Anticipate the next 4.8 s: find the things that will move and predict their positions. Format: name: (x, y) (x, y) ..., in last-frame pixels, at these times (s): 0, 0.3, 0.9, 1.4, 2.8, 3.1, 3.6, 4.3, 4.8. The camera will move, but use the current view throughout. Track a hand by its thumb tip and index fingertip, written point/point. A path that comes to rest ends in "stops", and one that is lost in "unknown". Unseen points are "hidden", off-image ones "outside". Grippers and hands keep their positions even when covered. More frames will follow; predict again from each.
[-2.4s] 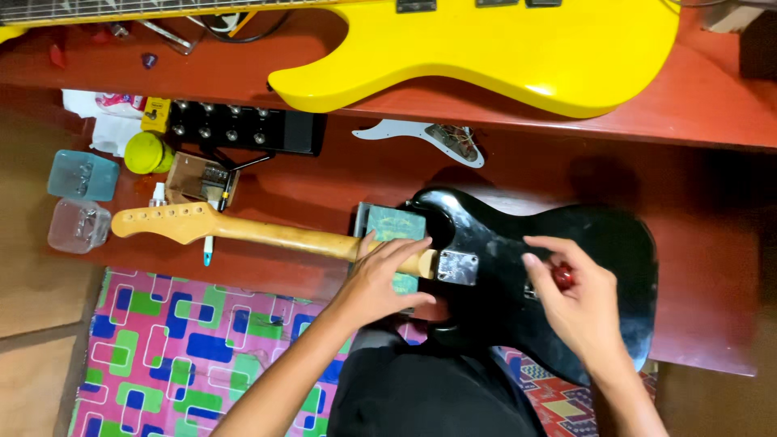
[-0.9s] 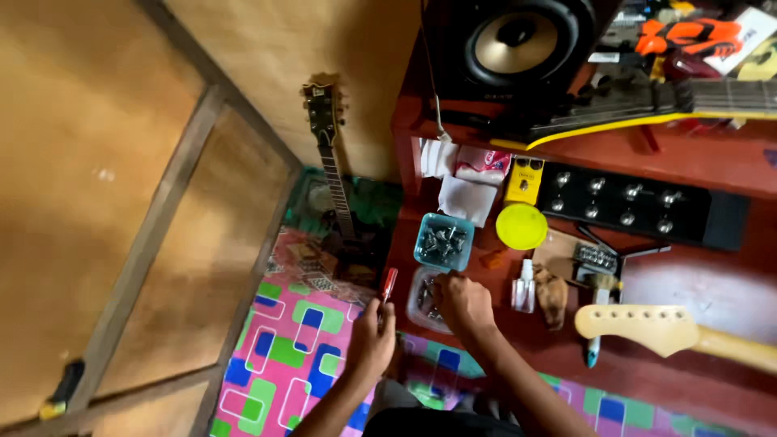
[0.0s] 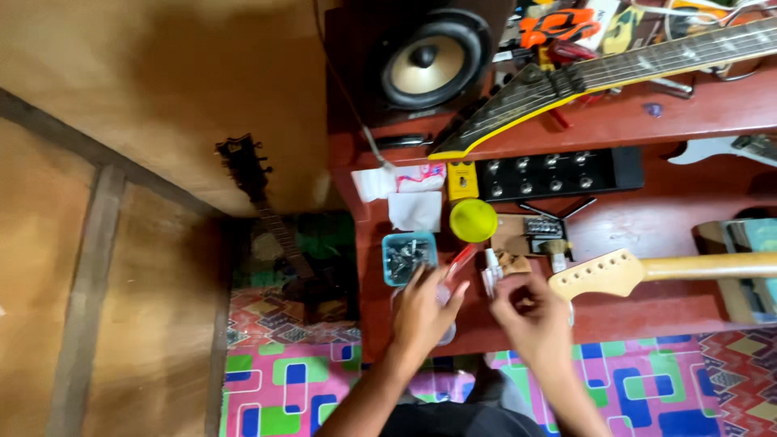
red-handled screwdriver: (458, 265) (486, 199) (471, 218) (478, 294) (518, 322) (655, 310) outside outside outside
round yellow jar lid: (474, 220) (481, 220) (470, 237) (483, 319) (476, 311) (484, 316) stops
long metal screw: hidden (576, 264) (564, 230) (516, 237) (628, 249) (775, 287) hidden hidden hidden
left hand: (462, 282)/(448, 270) (500, 238)/(470, 193) (479, 246)/(456, 209) (512, 328)/(456, 296) (540, 357)/(505, 321) (673, 343)/(643, 306) outside outside outside
right hand: (497, 294)/(497, 290) (591, 267)/(581, 259) (572, 233)/(564, 233) (519, 242)/(512, 236) (654, 256)/(640, 249) outside outside outside outside

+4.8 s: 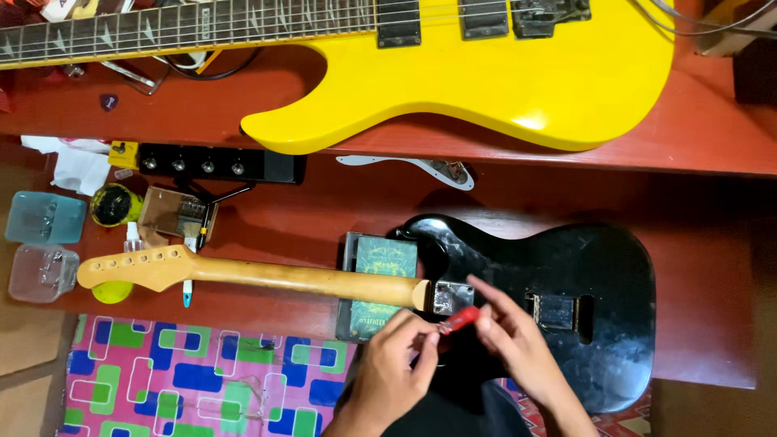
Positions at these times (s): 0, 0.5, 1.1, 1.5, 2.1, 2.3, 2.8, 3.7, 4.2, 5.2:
red-handled screwdriver: (452, 324) (545, 313) (526, 314) (522, 315) (508, 307) (502, 304) (492, 288) (485, 282) (483, 283) (464, 264)
left hand: (434, 336)/(437, 341) (454, 299)/(450, 278) (446, 294)/(451, 288) (444, 292)/(449, 288) (444, 293)/(449, 287) (436, 297)/(446, 268) (511, 297)/(520, 284) (491, 297)/(504, 279) (497, 302)/(497, 277) (468, 276)/(478, 254)
right hand: (478, 320)/(468, 277) (545, 288)/(518, 309) (522, 292)/(502, 314) (517, 292)/(498, 316) (488, 301)/(492, 309) (479, 301)/(482, 306) (479, 292)/(485, 303) (475, 282)/(478, 281) (481, 283)/(491, 280) (456, 282)/(463, 270)

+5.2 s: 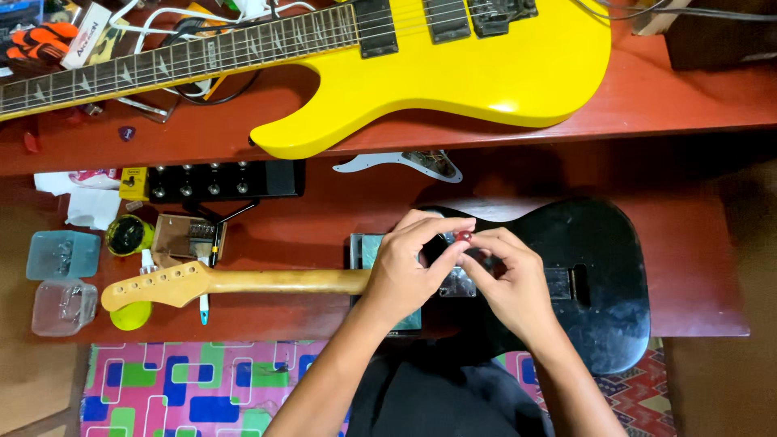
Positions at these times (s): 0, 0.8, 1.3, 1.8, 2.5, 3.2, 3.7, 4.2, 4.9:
red-handled screwdriver: (463, 237) (471, 246) (467, 249) (469, 246) (470, 253) (471, 251) (472, 242) (475, 250) (472, 243)
left hand: (467, 243)/(473, 221) (471, 255)/(481, 229) (481, 265)/(479, 235) (478, 252)/(479, 237) (480, 256)/(484, 246) (484, 256)/(484, 245) (478, 250)/(483, 224) (477, 257)/(484, 245) (469, 248)/(478, 226)

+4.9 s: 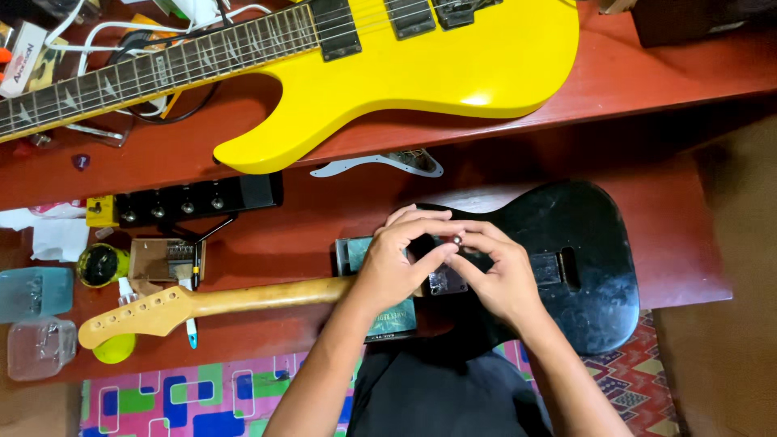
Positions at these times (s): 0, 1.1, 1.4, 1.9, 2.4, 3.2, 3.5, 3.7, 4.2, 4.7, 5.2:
red-handled screwdriver: (455, 242) (451, 247) (456, 256) (465, 255) (465, 265) (528, 248) (476, 280) (480, 275) (501, 258) (283, 310) (101, 391)
left hand: (453, 248)/(460, 225) (459, 254)/(459, 228) (460, 260)/(460, 248) (437, 312)/(435, 261) (438, 304)/(433, 267) (432, 304)/(430, 270) (431, 302)/(430, 266) (433, 300)/(430, 266) (432, 308)/(428, 275) (266, 346)/(280, 316) (113, 410)/(125, 397)
right hand: (447, 254)/(449, 246) (441, 260)/(441, 251) (443, 260)/(452, 257) (450, 264)/(450, 256) (453, 272)/(451, 263) (519, 251)/(508, 248) (463, 290)/(457, 266) (463, 287)/(457, 266) (485, 258)/(470, 250) (266, 311)/(261, 317) (47, 414)/(77, 409)

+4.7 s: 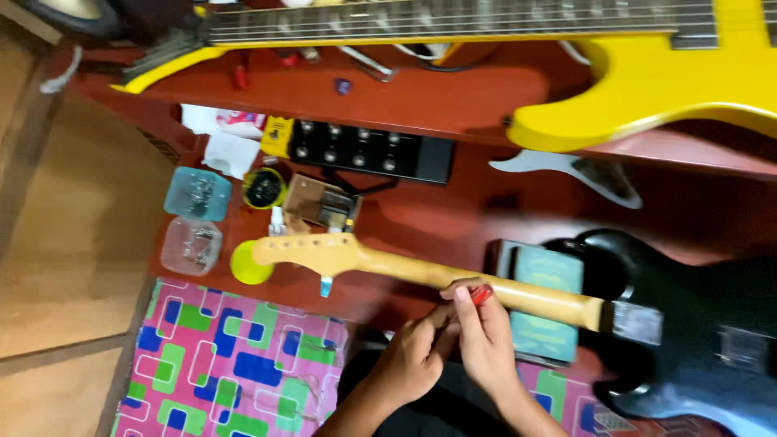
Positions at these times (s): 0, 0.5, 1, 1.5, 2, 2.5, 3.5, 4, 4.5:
red-handled screwdriver: (478, 296) (247, 306) (142, 257) (187, 242) (162, 228) (165, 226) (408, 338) (563, 316) (557, 301)
long metal screw: hidden hidden hidden hidden hidden hidden (476, 376) (559, 355) (632, 336)
left hand: (456, 326)/(470, 301) (247, 328)/(256, 319) (138, 279)/(141, 286) (168, 262)/(189, 254) (144, 246)/(164, 253) (150, 242)/(170, 248) (394, 348)/(409, 353) (536, 315)/(551, 310) (535, 318)/(549, 293)
right hand: (464, 291)/(446, 294) (210, 311)/(229, 316) (184, 256)/(180, 254) (208, 253)/(207, 248) (224, 209)/(227, 200) (253, 202)/(261, 195) (481, 405)/(484, 395) (733, 390)/(737, 382) (638, 345)/(636, 340)

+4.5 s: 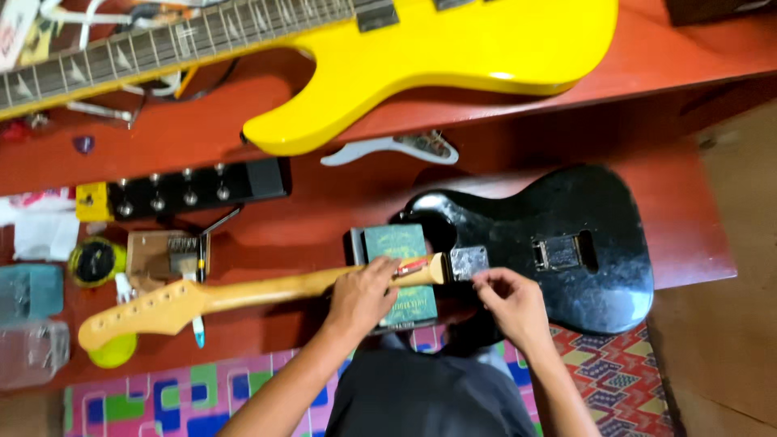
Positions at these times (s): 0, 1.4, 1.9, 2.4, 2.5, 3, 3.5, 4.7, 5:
red-handled screwdriver: (409, 268) (548, 269) (534, 267) (532, 270) (528, 270) (526, 272) (529, 271) (519, 257) (524, 257)
left hand: (395, 291)/(400, 264) (471, 284)/(469, 266) (466, 279)/(468, 274) (466, 279)/(467, 275) (467, 279)/(467, 276) (465, 279)/(467, 276) (464, 279)/(467, 277) (538, 261)/(541, 243) (534, 262)/(540, 248)
right hand: (473, 285)/(472, 281) (550, 265)/(533, 268) (529, 268)/(517, 270) (527, 272)/(518, 268) (524, 272)/(515, 268) (522, 275)/(512, 279) (522, 272)/(514, 276) (513, 274)/(507, 275) (509, 267)/(527, 282)

